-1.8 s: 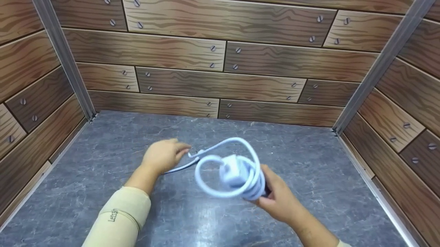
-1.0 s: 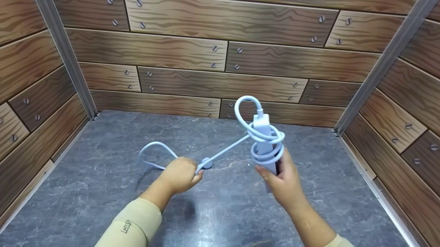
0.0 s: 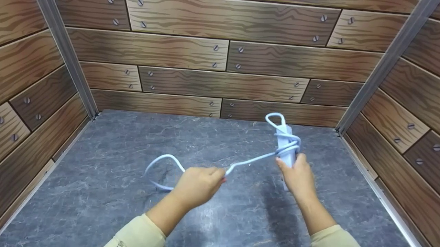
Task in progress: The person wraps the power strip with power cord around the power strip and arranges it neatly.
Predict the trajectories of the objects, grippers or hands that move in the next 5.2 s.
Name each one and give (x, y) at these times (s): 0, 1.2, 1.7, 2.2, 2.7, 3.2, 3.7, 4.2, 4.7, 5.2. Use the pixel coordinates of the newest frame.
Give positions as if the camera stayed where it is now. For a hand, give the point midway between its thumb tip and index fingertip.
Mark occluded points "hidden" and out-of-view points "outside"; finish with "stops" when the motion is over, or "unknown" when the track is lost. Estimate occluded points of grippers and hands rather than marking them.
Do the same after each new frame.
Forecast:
light blue power strip with cord: (287, 150) (279, 165) (267, 173) (246, 189) (234, 212) (233, 200) (239, 175) (244, 163) (246, 161) (254, 156)
left hand: (230, 178) (204, 136) (215, 141) (224, 140) (216, 144) (214, 147) (226, 176) (233, 185) (236, 193) (229, 202)
right hand: (291, 160) (290, 177) (281, 184) (261, 191) (247, 207) (242, 201) (245, 184) (252, 173) (250, 172) (262, 167)

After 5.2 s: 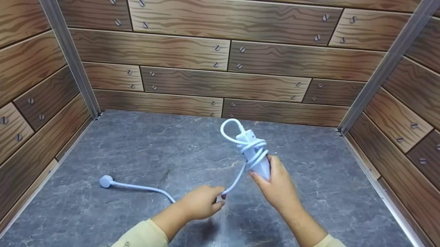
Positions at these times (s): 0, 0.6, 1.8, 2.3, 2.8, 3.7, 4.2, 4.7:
light blue power strip with cord: (255, 155) (285, 155) (254, 185) (239, 199) (237, 202) (242, 166) (247, 148) (262, 146)
left hand: (231, 202) (209, 204) (217, 150) (220, 139) (210, 139) (219, 159) (227, 174) (234, 186)
right hand: (264, 167) (293, 169) (271, 188) (256, 195) (250, 199) (253, 173) (261, 158) (274, 158)

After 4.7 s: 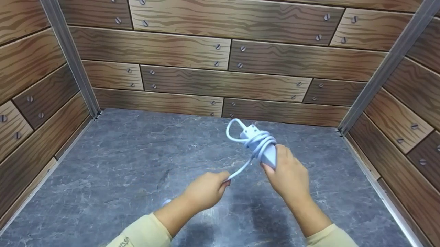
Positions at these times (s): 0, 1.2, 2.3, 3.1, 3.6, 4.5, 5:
light blue power strip with cord: (262, 146) (242, 183) (240, 180) (229, 185) (222, 201) (227, 211) (230, 212)
right hand: (274, 158) (258, 185) (252, 187) (245, 191) (240, 205) (244, 216) (246, 215)

